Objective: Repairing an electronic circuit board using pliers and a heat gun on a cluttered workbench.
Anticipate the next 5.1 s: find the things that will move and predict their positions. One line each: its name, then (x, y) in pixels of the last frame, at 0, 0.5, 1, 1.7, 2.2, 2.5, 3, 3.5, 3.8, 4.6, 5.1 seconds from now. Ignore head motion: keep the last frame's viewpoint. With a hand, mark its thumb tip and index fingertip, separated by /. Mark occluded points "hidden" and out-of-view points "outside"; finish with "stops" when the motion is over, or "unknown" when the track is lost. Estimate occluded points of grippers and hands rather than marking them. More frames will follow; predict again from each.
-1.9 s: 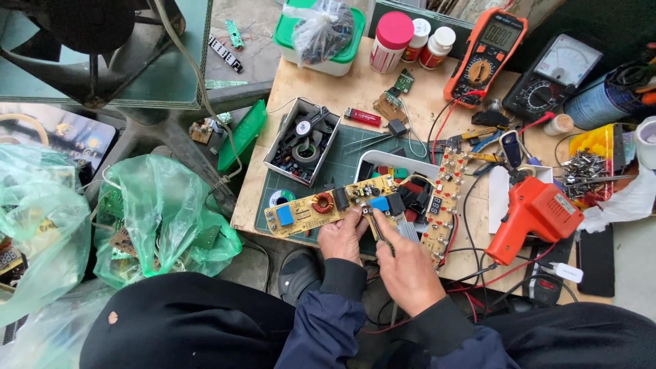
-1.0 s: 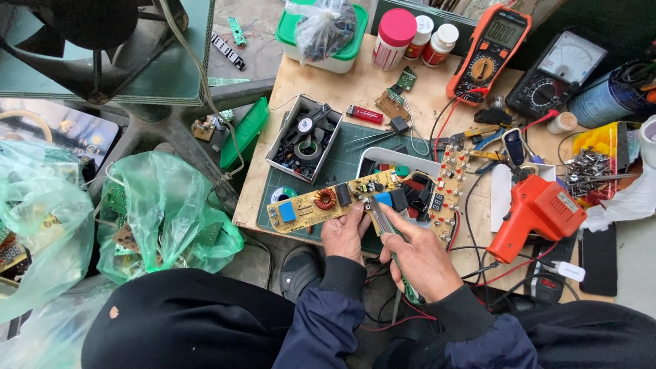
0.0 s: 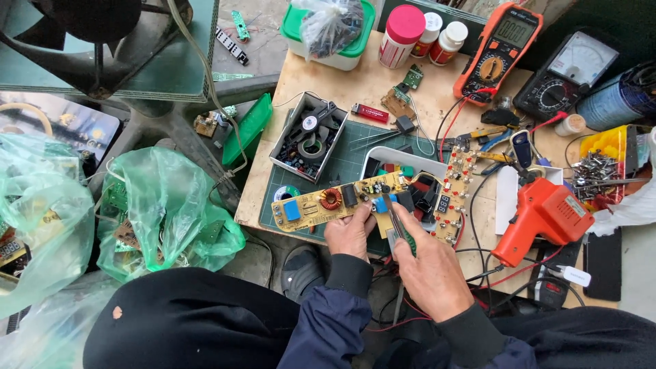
narrow LED display circuit board: (451, 200) (451, 201) (452, 201) (452, 203) (454, 207) (454, 206) (460, 212) stops
green-handled utility knife: (401, 231) (393, 233) (388, 235) hidden hidden hidden hidden (398, 243) hidden hidden hidden
right hand: (399, 243)/(398, 203) (393, 244)/(390, 202) (389, 246)/(387, 206) (385, 247)/(383, 205) (387, 250)/(384, 210) (389, 253)/(384, 212) (393, 252)/(388, 211) (399, 248)/(391, 208) (401, 249)/(394, 210) (398, 253)/(394, 213) (405, 262)/(402, 222)

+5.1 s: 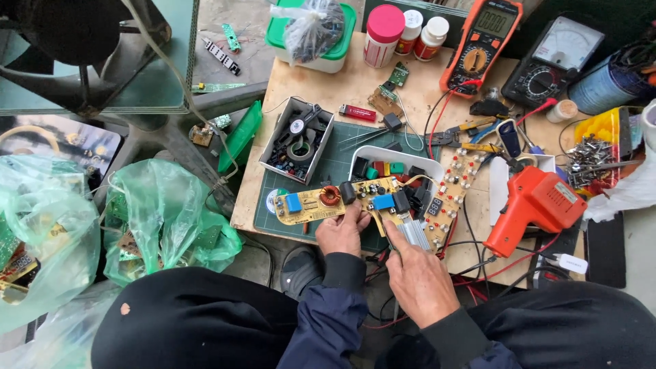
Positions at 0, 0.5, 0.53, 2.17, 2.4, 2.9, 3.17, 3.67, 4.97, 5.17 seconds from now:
T-shaped circuit board with heatsink: (344, 199) (343, 202) (343, 202) (419, 181) (412, 181) (390, 184) (391, 188) (391, 199) (397, 205) (398, 205)
narrow LED display circuit board: (449, 201) (457, 196) (458, 191) (365, 269) (377, 271) (349, 267) (359, 270) (373, 286) (368, 287) hidden
green-handled utility knife: hidden (432, 222) (440, 222) (446, 237) (438, 237) (419, 239) (420, 241) (424, 247) (429, 253) (430, 254)
right hand: (393, 256)/(389, 218) (418, 230)/(427, 204) (423, 230)/(433, 205) (425, 228)/(423, 219) (419, 225)/(419, 222) (401, 228)/(396, 222) (402, 232)/(396, 222) (404, 244)/(400, 244) (407, 252)/(407, 255) (407, 254)/(409, 256)

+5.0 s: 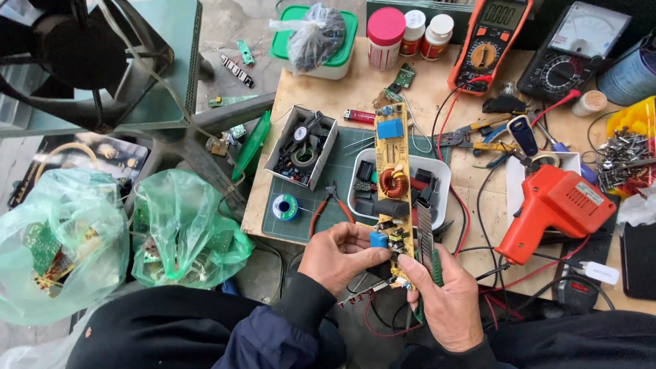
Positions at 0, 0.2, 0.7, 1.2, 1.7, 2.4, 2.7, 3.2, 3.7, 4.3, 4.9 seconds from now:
T-shaped circuit board with heatsink: (394, 210) (395, 210) (399, 211) (402, 210) (401, 208) (411, 181) (388, 195) (325, 178) (413, 184) (387, 179) (399, 189)
narrow LED display circuit board: (363, 294) hidden hidden hidden hidden hidden hidden (373, 227) (193, 182) (275, 190) (281, 187)
green-handled utility knife: (428, 260) (429, 261) (432, 264) (433, 262) (433, 261) (476, 218) (455, 198) (416, 281) (238, 223) (450, 278) hidden
left hand: (388, 255)/(377, 237) (389, 252)/(380, 238) (385, 250)/(379, 238) (380, 252)/(371, 253) (385, 253)/(377, 241) (385, 279)/(384, 203) (404, 278)/(396, 190) (313, 189)/(303, 171) (311, 197)/(321, 182) (351, 204)/(371, 201) (347, 222)/(373, 201)
right hand: (404, 259)/(406, 262) (404, 261)/(408, 264) (405, 262)/(413, 263) (407, 259)/(413, 249) (408, 257)/(412, 250) (445, 208)/(446, 209) (410, 177)/(425, 205) (414, 248)/(392, 241) (262, 235)/(251, 201) (448, 233)/(439, 253) (460, 190)/(457, 192)

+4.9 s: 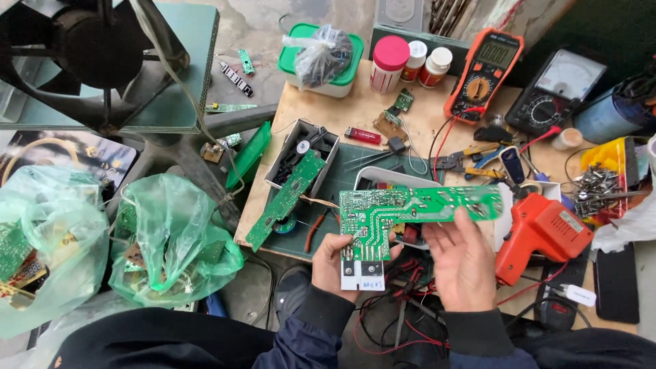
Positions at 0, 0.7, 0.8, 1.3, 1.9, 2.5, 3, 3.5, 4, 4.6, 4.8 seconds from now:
T-shaped circuit board with heatsink: (402, 208) (413, 221) (412, 221) (416, 221) (411, 221) (410, 213) (408, 210) (407, 207) (401, 214) (401, 211) (402, 208)
left hand: (350, 238)/(374, 218) (379, 237)/(375, 230) (378, 238)/(375, 231) (373, 242)/(373, 232) (374, 241)/(371, 228) (373, 236)/(370, 221) (368, 236)/(372, 224) (365, 236)/(354, 227) (362, 232)/(368, 236) (362, 232)/(368, 230) (361, 231)/(366, 229)
right hand: (461, 213)/(457, 214) (459, 224)/(460, 224) (459, 225)/(461, 224) (460, 226)/(463, 225) (455, 228)/(457, 227) (389, 259)/(402, 227) (393, 259)/(410, 230) (398, 256)/(410, 229) (398, 253)/(407, 229) stops

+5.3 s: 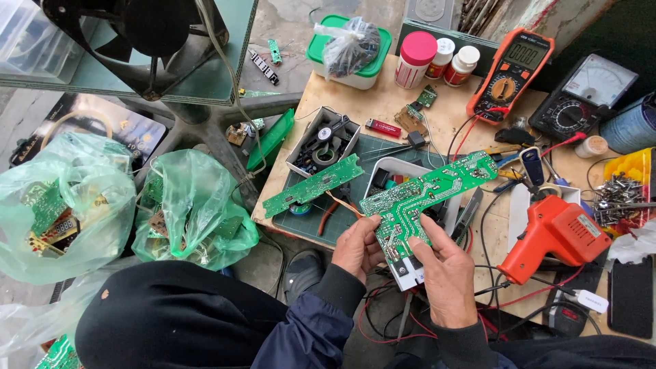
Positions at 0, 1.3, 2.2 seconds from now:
left hand: (377, 218)/(380, 222) (390, 224)/(386, 210) (396, 227)/(391, 212)

